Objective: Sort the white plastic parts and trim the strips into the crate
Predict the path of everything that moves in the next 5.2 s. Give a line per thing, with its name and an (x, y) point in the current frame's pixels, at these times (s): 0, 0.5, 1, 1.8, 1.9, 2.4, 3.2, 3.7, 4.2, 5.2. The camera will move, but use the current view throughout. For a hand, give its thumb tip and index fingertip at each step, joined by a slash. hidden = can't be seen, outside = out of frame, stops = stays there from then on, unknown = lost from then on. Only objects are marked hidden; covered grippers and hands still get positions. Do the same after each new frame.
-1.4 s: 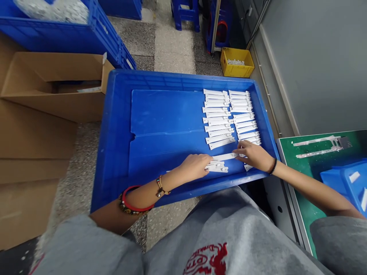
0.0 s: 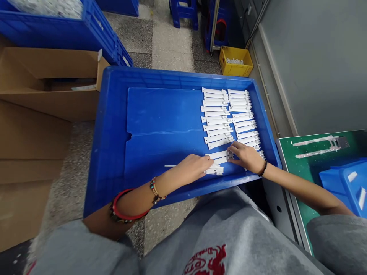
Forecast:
bundle of long white plastic strips: (205, 168) (209, 167) (209, 167) (193, 167) (190, 164) (197, 148) (195, 137) (196, 133) (186, 137) (187, 137)
left hand: (202, 172)/(207, 168) (206, 170)/(211, 167) (209, 170)/(213, 170) (205, 168)/(201, 169) (203, 165)/(200, 166) (199, 149)/(200, 149) (201, 139)/(199, 138) (198, 137)/(197, 133) (188, 140)/(191, 132) (189, 140)/(192, 131)
right hand: (229, 159)/(228, 153) (230, 155)/(229, 147) (228, 167)/(227, 164) (237, 171)/(237, 168) (236, 172)/(236, 169) (233, 174)/(232, 165) (232, 169)/(231, 164) (234, 165)/(235, 161) (239, 160)/(237, 157) (231, 152)/(228, 147)

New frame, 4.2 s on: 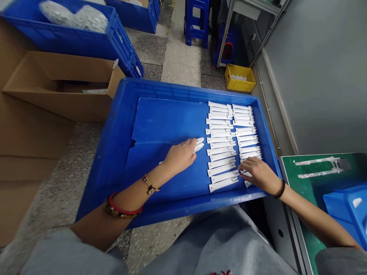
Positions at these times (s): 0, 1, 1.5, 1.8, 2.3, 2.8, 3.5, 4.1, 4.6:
right hand: (240, 176)/(239, 172) (233, 167)/(230, 162) (236, 174)/(236, 169) (236, 172)/(236, 168) (234, 157)/(231, 151) (233, 152)/(230, 148) (233, 143)/(229, 140) (233, 131)/(228, 130) (231, 135)/(226, 134)

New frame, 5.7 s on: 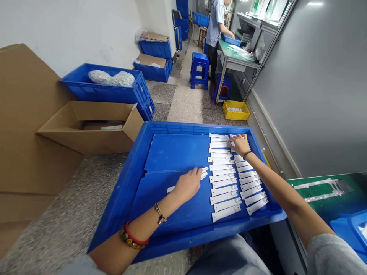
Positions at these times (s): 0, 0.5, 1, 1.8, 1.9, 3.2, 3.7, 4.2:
bundle of long white plastic strips: (194, 178) (196, 174) (187, 143) (177, 146) (177, 146) (177, 155) (190, 153) (195, 145)
left hand: (196, 181)/(201, 173) (199, 177)/(201, 174) (186, 150)/(188, 140) (182, 138)/(184, 139) (183, 137)/(184, 139) (176, 158)/(176, 156) (187, 156)/(189, 151) (194, 151)/(197, 144)
right hand: (229, 143)/(229, 143) (211, 164)/(206, 163) (199, 142)/(195, 139) (209, 137)/(206, 136) (207, 139)/(205, 138) (197, 147)/(194, 147) (205, 147)/(204, 145) (203, 139)/(201, 135)

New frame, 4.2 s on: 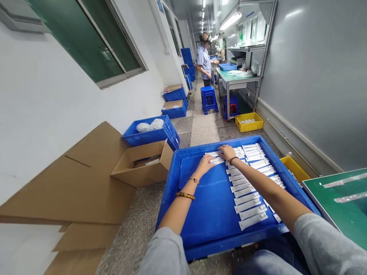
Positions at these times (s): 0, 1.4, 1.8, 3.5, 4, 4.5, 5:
bundle of long white plastic strips: (215, 160) (212, 154) (217, 156) (253, 188) hidden hidden hidden
left hand: (215, 165)/(216, 159) (214, 149)/(216, 149) (216, 153)/(219, 152) unknown
right hand: (220, 153)/(218, 150) (312, 230)/(311, 237) (332, 251)/(337, 267) unknown

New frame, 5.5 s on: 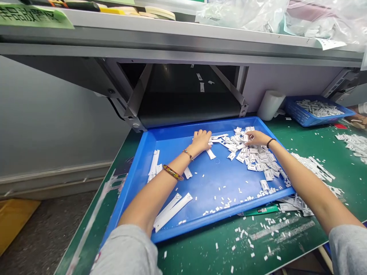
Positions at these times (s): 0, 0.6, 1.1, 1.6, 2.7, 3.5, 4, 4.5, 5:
handful of small white plastic parts: hidden (242, 133) (240, 134) (242, 137) (235, 132) (228, 137) (229, 132) (236, 131) (227, 122)
left hand: (210, 146)/(211, 138) (246, 135)/(245, 133) (242, 137)/(242, 131) (241, 136)/(247, 134) (236, 135)/(236, 133) (228, 140)/(232, 139) (230, 134)/(233, 136) (240, 135)/(237, 140) (231, 124)/(231, 125)
right hand: (245, 146)/(246, 139) (246, 138)/(243, 135) (240, 137)/(244, 135) (244, 137)/(245, 140) (248, 141)/(258, 145) (234, 155)/(240, 160) (236, 142)/(234, 140) (241, 133)/(239, 135) (247, 122)/(246, 124)

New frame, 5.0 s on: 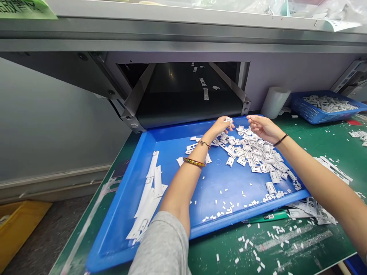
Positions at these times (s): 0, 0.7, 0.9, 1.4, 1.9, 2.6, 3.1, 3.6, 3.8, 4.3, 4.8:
handful of small white plastic parts: (228, 121) (228, 129) (230, 128) (235, 127) (239, 126) (229, 122) (227, 125) (242, 120) (244, 120) (217, 201) (208, 181)
left hand: (233, 123)/(233, 123) (230, 132)/(226, 135) (233, 129)/(230, 134) (237, 130)/(229, 131) (242, 128)/(237, 131) (232, 122)/(234, 119) (236, 127)/(228, 129) (249, 125)/(248, 128) (251, 128)/(250, 130) (226, 212)/(228, 210) (222, 192)/(217, 184)
right hand: (250, 119)/(249, 121) (233, 144)/(233, 147) (237, 137)/(236, 137) (238, 132)/(244, 136) (244, 128)/(249, 132) (268, 191)/(259, 191) (241, 140)/(240, 138) (247, 119)/(247, 119) (250, 117)/(247, 118) (256, 260)/(247, 274) (234, 140)/(230, 139)

